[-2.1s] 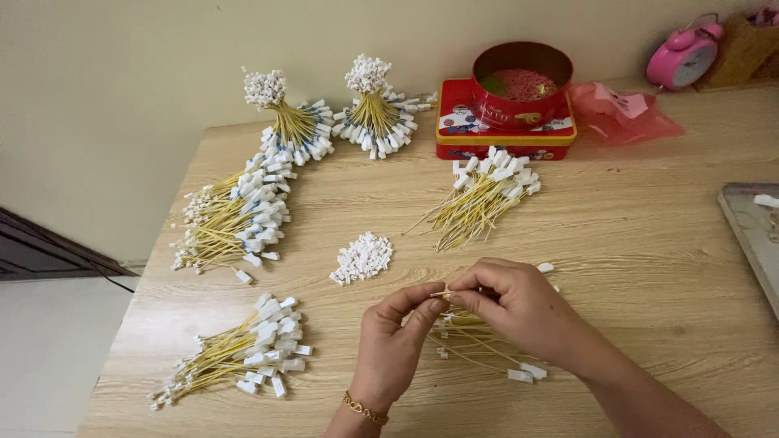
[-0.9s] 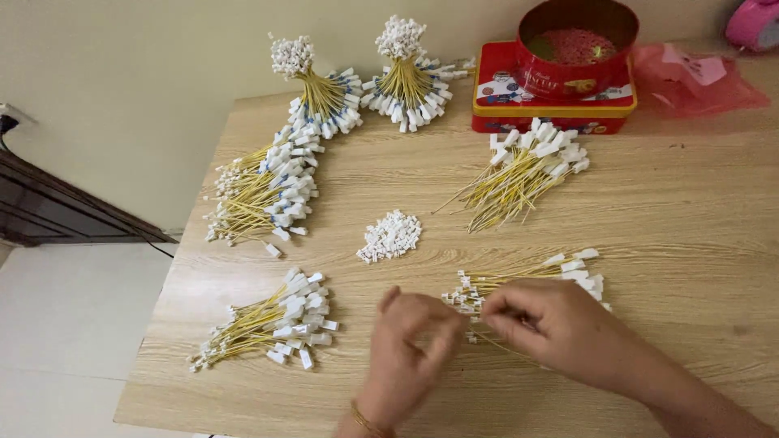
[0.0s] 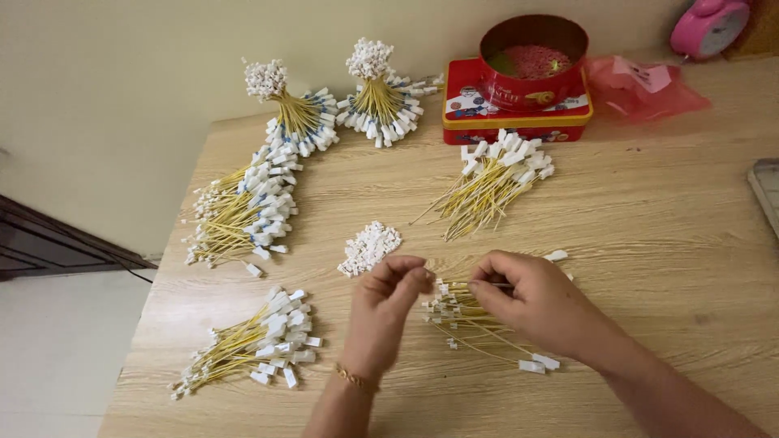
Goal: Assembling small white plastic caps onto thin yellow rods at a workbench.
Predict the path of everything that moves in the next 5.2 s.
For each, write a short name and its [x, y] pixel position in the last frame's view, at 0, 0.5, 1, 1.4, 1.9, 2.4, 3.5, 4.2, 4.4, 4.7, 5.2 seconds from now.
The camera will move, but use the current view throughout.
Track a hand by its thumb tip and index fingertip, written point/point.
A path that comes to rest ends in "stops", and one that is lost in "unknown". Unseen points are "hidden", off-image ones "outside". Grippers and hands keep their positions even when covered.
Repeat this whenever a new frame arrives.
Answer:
yellow wire with white connector: hidden hidden hidden hidden hidden hidden hidden [493, 266] [490, 276] [501, 288] [501, 302]
small white plastic cap: [427, 273] [450, 284] [451, 287] [454, 289] [455, 289] [455, 289] hidden hidden hidden hidden hidden
left hand: [423, 275]/[427, 269] [437, 287]/[446, 274] [439, 289]/[447, 279] [443, 292]/[449, 281] [442, 290]/[448, 281] [447, 295]/[453, 286] [441, 299]/[442, 283] [438, 287]/[439, 290] [426, 290]/[428, 291] [443, 298]/[444, 293] [447, 298]/[450, 292]
right hand: [472, 291]/[476, 290] [473, 291]/[476, 290] [472, 292]/[476, 290] [473, 295]/[477, 285] [471, 300]/[477, 290] [467, 291]/[474, 290] [513, 172]/[505, 156] [541, 259]/[535, 252] [507, 284]/[507, 248] [456, 295]/[457, 287] [462, 293]/[462, 295]

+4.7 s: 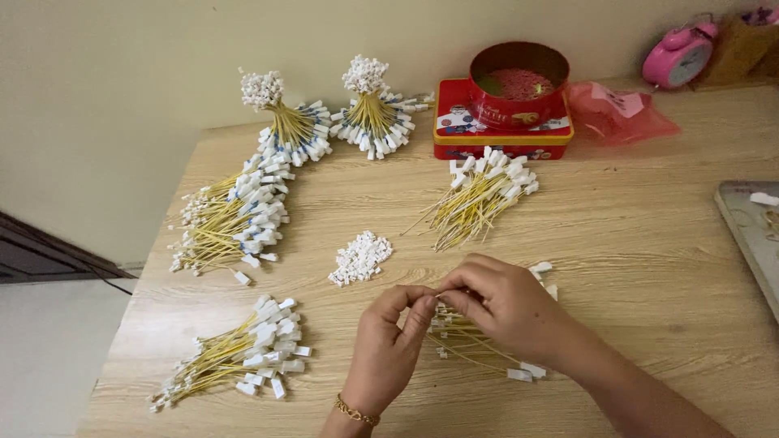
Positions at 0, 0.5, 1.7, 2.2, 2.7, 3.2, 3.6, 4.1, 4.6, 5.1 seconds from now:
yellow wire with white connector: [489, 293] [489, 307] [500, 301] [505, 298] [499, 301] [501, 304] [503, 302] hidden hidden hidden
small white plastic cap: hidden hidden hidden [423, 285] [441, 302] [446, 306] [450, 300] hidden hidden hidden
left hand: [433, 304]/[433, 298] [436, 304]/[439, 298] [373, 273]/[371, 263] [418, 291]/[419, 287] [433, 308]/[439, 297] [436, 312]/[440, 299] [444, 310]/[447, 300] [419, 312]/[423, 298] [432, 311]/[437, 303] [435, 312]/[435, 298]
right hand: [445, 301]/[446, 293] [451, 298]/[451, 300] [458, 300]/[458, 296] [460, 295]/[468, 299] [466, 306]/[466, 302] [468, 308]/[472, 301] [460, 305]/[468, 301] [532, 185]/[527, 165] [514, 201]/[524, 181] [521, 202]/[528, 192]

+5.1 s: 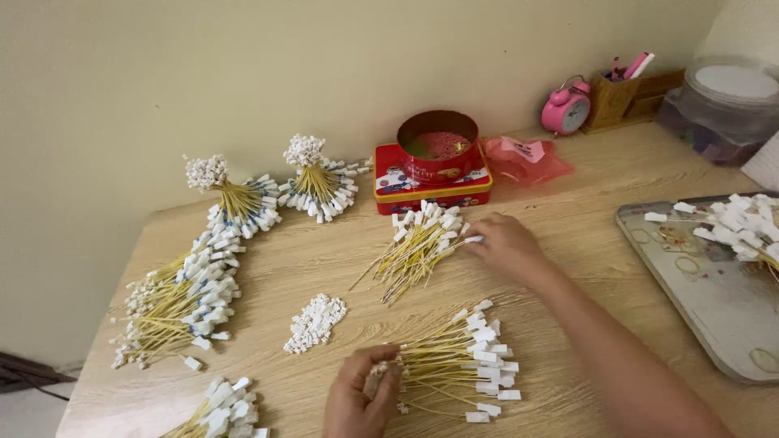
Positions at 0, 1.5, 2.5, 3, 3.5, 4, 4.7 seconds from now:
yellow wire with white connector: [441, 258] [447, 346] [442, 367] [450, 348] [456, 341] [452, 343] [448, 346]
left hand: [397, 368]/[397, 353] [390, 355]/[394, 346] [389, 387]/[389, 380] [334, 347]/[324, 342] [345, 347]/[344, 345] [390, 359]/[394, 349] [390, 354]/[400, 354]
right hand: [465, 249]/[471, 239] [402, 351]/[403, 342] [408, 378]/[411, 367] [414, 358]/[416, 350] [414, 345]/[425, 351] [416, 350]/[421, 353] [408, 351]/[412, 345]

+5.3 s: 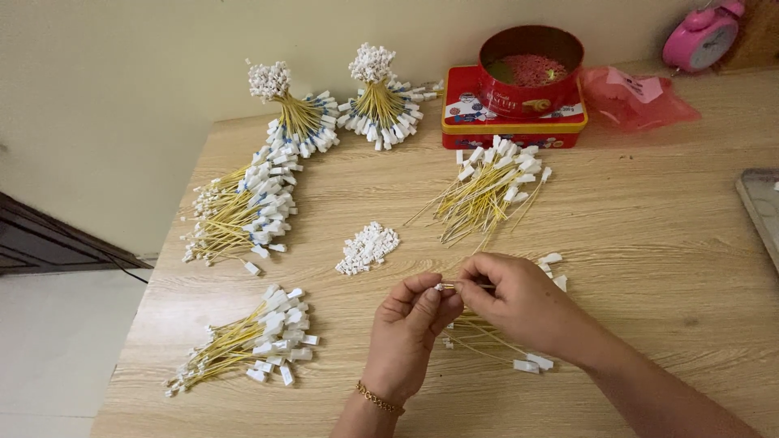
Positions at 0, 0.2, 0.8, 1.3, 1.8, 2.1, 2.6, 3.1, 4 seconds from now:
yellow wire with white connector: [529, 204] [529, 204] [529, 204] [529, 204] [529, 204] [525, 199] [498, 264] [493, 277] [496, 287]
left hand: [432, 291]/[438, 280] [432, 292]/[438, 281] [437, 297]/[442, 287] [441, 297]/[446, 288] [428, 300]/[430, 280] [434, 308]/[436, 292] [487, 288]/[473, 247] [434, 303]/[436, 299] [439, 314]/[437, 292]
right hand: [461, 289]/[464, 290] [461, 290]/[463, 291] [462, 295]/[463, 291] [459, 291]/[460, 291] [545, 185]/[542, 174] [535, 187]/[529, 160] [544, 265]/[548, 248] [539, 275]/[534, 252] [466, 300]/[468, 287]

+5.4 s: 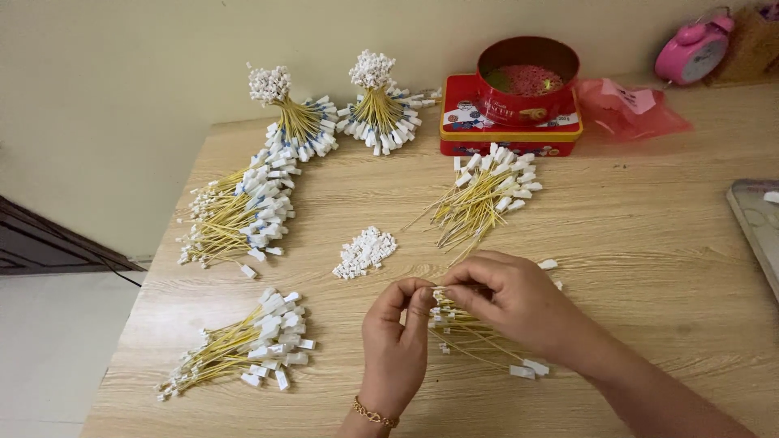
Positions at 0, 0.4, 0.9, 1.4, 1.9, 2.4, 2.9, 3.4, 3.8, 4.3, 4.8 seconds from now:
left hand: [428, 292]/[435, 295] [428, 296]/[438, 293] [429, 297]/[435, 292] [426, 292]/[438, 300] [427, 297]/[435, 293] [426, 292]/[436, 295] [434, 304]/[439, 303] [375, 269]/[376, 264] [379, 270]/[376, 269] [420, 298]/[424, 286] [423, 301]/[428, 288]

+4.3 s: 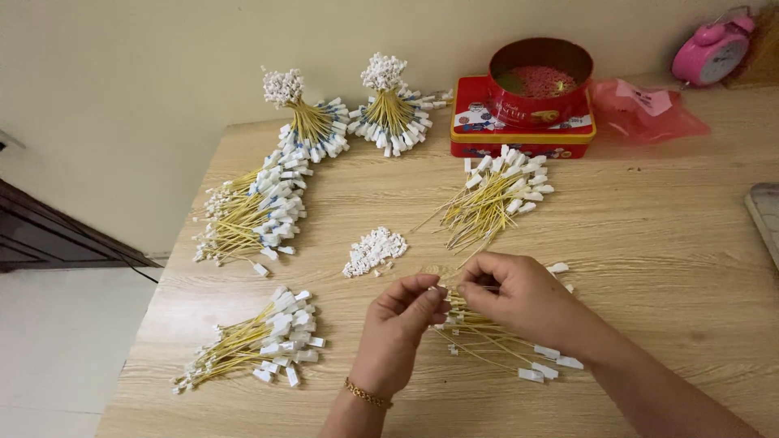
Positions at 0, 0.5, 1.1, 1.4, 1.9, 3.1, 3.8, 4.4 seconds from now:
yellow wire with white connector: [502, 290] [501, 294] [501, 297] [502, 299] [503, 300] [534, 346] [533, 355] [513, 324]
small white plastic cap: [436, 288] [441, 293] [445, 296] [447, 298] [451, 301] [473, 330] [469, 339] hidden
left hand: [431, 294]/[434, 282] [434, 297]/[439, 285] [436, 301]/[439, 291] [439, 304]/[442, 294] [446, 309]/[449, 299] [464, 342]/[467, 332] [459, 345]/[464, 335] [454, 333]/[455, 327]
right hand: [462, 292]/[463, 293] [465, 298]/[466, 299] [463, 302]/[468, 300] [464, 307]/[467, 300] [464, 305]/[471, 294] [486, 347]/[495, 348] [484, 350]/[485, 350] [498, 310]/[496, 308]

